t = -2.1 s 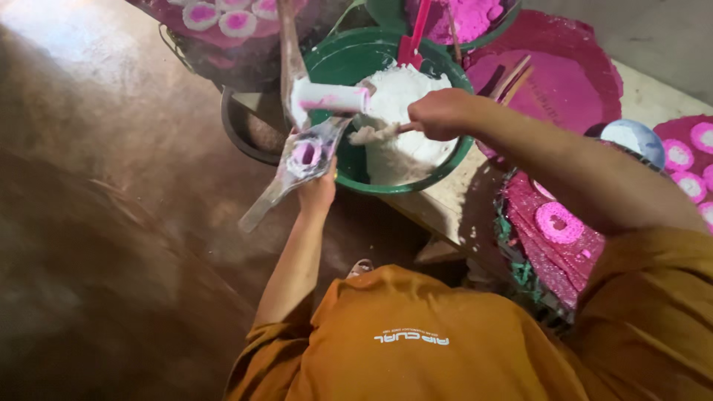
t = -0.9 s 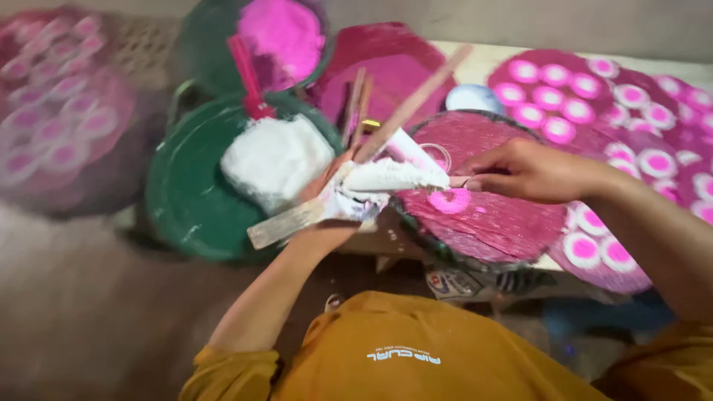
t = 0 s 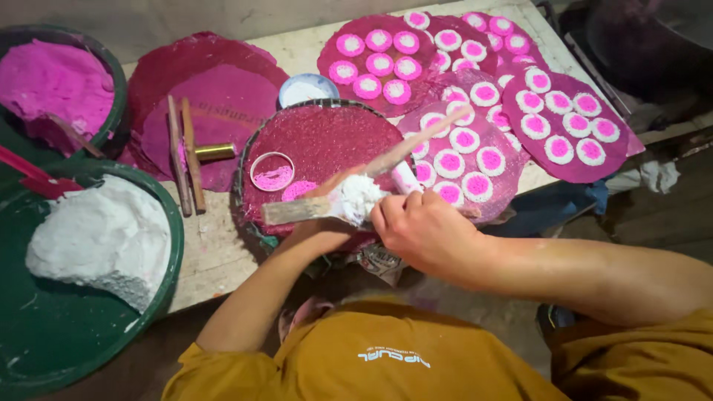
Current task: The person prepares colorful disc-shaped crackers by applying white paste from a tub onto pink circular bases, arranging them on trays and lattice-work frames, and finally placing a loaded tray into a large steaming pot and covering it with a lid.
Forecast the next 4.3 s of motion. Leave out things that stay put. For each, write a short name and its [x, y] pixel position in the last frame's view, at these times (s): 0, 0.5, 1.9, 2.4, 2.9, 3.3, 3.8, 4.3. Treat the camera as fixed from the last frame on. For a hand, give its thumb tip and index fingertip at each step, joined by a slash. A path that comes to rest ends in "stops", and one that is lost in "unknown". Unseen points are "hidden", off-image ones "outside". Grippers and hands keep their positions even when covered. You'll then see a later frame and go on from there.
wooden dough press with brass nozzle: [351, 200] [334, 184] [117, 155] [308, 214] [353, 254] [361, 214] [413, 189] [325, 222]
wooden paste spatula: [378, 206] [384, 185] [266, 225] [137, 271] stops
round woven tray lined with pink mesh: [323, 169] [323, 169] [323, 169] [323, 169] [323, 169] [323, 169] [350, 189] [319, 188]
left hand: [378, 200]/[369, 163] [362, 183]/[344, 142] [167, 161]/[136, 145] [314, 257]/[314, 212] [367, 272]/[369, 250] [338, 229]/[341, 201] [280, 229]/[273, 215] [201, 185]/[252, 146]
right hand: [400, 222]/[397, 208] [439, 201]/[418, 180] [322, 248]/[296, 234] [346, 141]/[286, 108] [346, 273]/[344, 251] [403, 278]/[385, 245] [422, 254]/[414, 231] [384, 221]/[377, 260]

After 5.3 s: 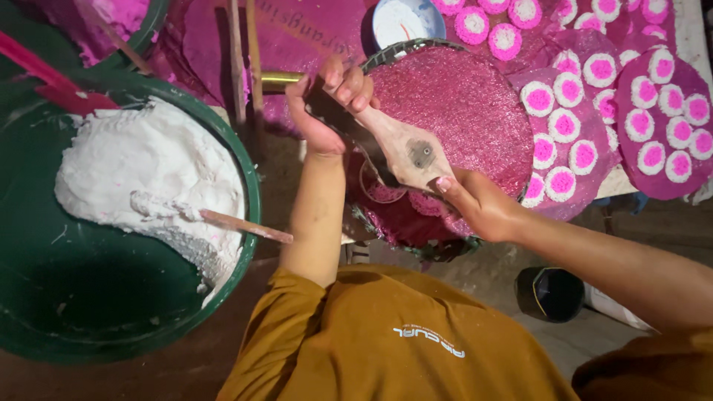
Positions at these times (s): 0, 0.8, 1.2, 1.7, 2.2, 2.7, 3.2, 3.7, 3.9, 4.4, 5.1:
wooden dough press with brass nozzle: [403, 150] [570, 166] [593, 186] [579, 188] [552, 170] [427, 133] [408, 116] [404, 99] [407, 107] [467, 72] [561, 154]
thin ring mold: [382, 183] [391, 156] [387, 93] [375, 98] [383, 118] [397, 136] [397, 136] [397, 136] [397, 136] [397, 136] [406, 126]
round woven tray lined with pink mesh: [437, 145] [437, 145] [437, 145] [444, 117] stops
left hand: [303, 79]/[329, 87] [389, 188]/[382, 117] [397, 124]/[360, 53] [332, 131]/[329, 94] [375, 150]/[383, 144] [307, 47]/[374, 31] [297, 50]/[323, 63] [296, 29]/[318, 48] [305, 37]/[325, 56] [387, 95]/[376, 52] [408, 152]/[415, 106]
right hand: [440, 178]/[440, 199] [620, 219]/[540, 184] [624, 248]/[547, 207] [603, 247]/[542, 199] [581, 224]/[511, 191] [467, 148]/[455, 189] [443, 132]/[442, 151] [433, 122]/[436, 117] [437, 123]/[435, 123] [509, 102]/[487, 110] [581, 198]/[535, 183]

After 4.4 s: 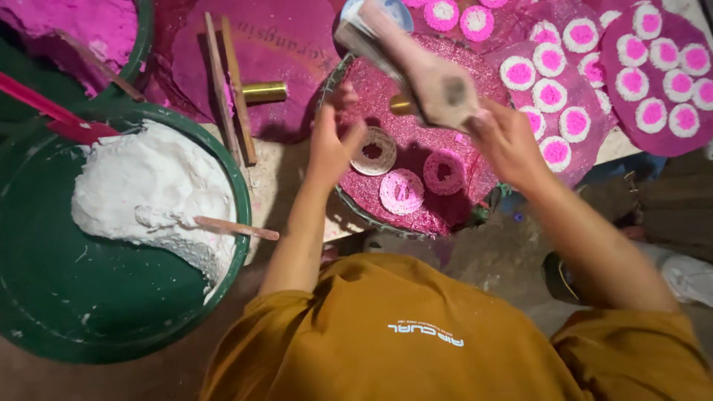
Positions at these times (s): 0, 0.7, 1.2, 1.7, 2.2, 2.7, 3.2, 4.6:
wooden dough press with brass nozzle: [437, 89] [547, 152] [558, 154] [553, 154] [544, 152] [536, 150] [534, 151] [321, 35]
thin ring mold: [372, 150] [384, 147] [384, 142] [382, 143] [377, 143] [375, 142] [370, 142] [405, 94]
left hand: [366, 121]/[352, 83] [397, 169]/[397, 126] [396, 166]/[401, 147] [393, 158]/[399, 130] [380, 170]/[370, 101] [384, 161]/[394, 133] [380, 155]/[388, 130] [358, 269]/[352, 248]
right hand: [478, 111]/[464, 120] [573, 193]/[528, 184] [579, 200]/[531, 184] [571, 198]/[525, 189] [565, 197]/[523, 186] [556, 195]/[511, 185] [555, 194]/[508, 185] [331, 84]/[330, 81]

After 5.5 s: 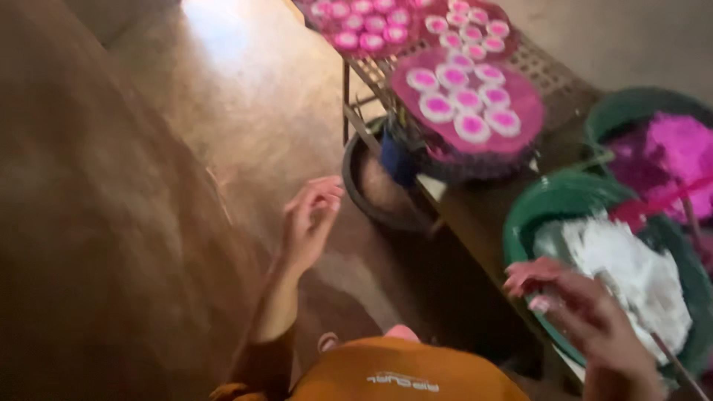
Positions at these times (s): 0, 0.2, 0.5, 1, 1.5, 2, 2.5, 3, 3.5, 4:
pink mesh sheet of crackers: [466, 100] [466, 100] [466, 100] [418, 125] [409, 114] [429, 3] [419, 28] stops
pink mesh sheet of crackers: hidden hidden hidden hidden hidden [412, 75] [412, 75] [412, 75] [423, 88] [421, 105]
left hand: [334, 197]/[335, 179] [336, 153]/[340, 132] [349, 84]/[354, 67] [370, 62]/[371, 59] [387, 49]/[390, 43] outside [393, 12]/[399, 5] [417, 87]/[432, 78] [408, 90]/[418, 77] [429, 95]/[435, 89]
right hand: [535, 299]/[519, 278] [477, 265]/[462, 242] [467, 136]/[467, 125] [475, 155]/[495, 157] [476, 147]/[478, 145] [521, 1]/[519, 3] [500, 75]/[519, 62] [484, 225]/[497, 235] [505, 192]/[510, 196] [496, 159]/[500, 160]

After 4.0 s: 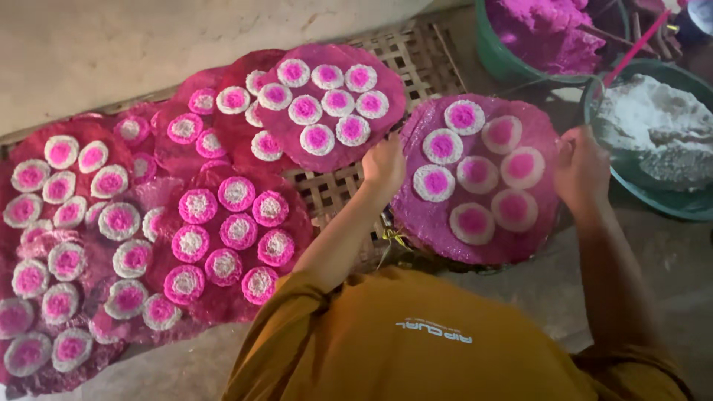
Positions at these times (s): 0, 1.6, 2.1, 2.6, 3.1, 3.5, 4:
pink mesh sheet of crackers: [477, 178] [400, 86] [386, 78] stops
round bamboo lattice tray with yellow ties: hidden [469, 199] [469, 199] [488, 189] outside outside outside
left hand: [396, 152]/[392, 142] outside [383, 180]/[380, 167] [402, 184]/[395, 170] [423, 185]/[426, 167] [413, 214]/[413, 201] [366, 225]/[363, 212]
right hand: [561, 142]/[567, 140] [478, 47]/[492, 43] [570, 233]/[585, 229] [567, 239]/[577, 237] outside outside [544, 209]/[567, 185]

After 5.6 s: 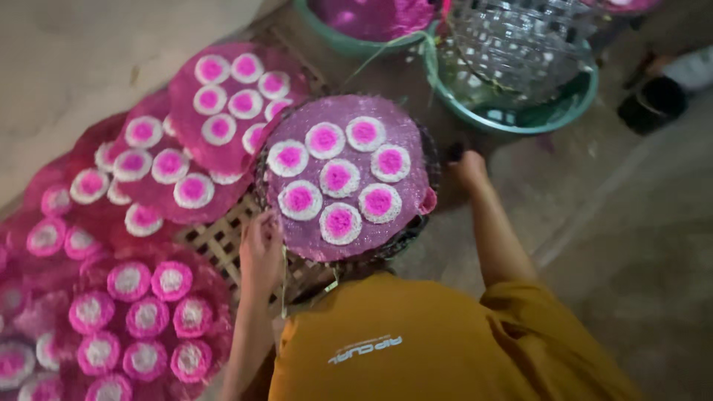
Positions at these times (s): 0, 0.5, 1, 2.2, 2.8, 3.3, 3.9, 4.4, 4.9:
pink mesh sheet of crackers: [343, 178] [343, 180] [354, 184] [236, 241] [171, 306] stops
round bamboo lattice tray with green string: hidden hidden hidden [309, 227] [309, 227] [328, 181] [509, 32] [486, 41] [486, 41]
small red cup: [428, 202] [428, 202] [428, 202] [428, 202] [428, 202] [428, 202] [428, 202] [428, 202] [326, 129]
left hand: [278, 229]/[271, 214] [275, 201]/[263, 191] [281, 194]/[273, 188] [129, 304]/[112, 277] [245, 254]/[235, 241] [276, 215]/[268, 203] [289, 195]/[290, 180] [297, 228]/[275, 216] [307, 236]/[275, 204]
right hand: [450, 165]/[463, 154] [408, 131]/[413, 118] [408, 121]/[409, 113] [273, 163]/[275, 156] [406, 140]/[418, 119] [409, 149]/[421, 139] [570, 62]/[573, 61] [420, 160]/[422, 136] [332, 147]/[322, 122]

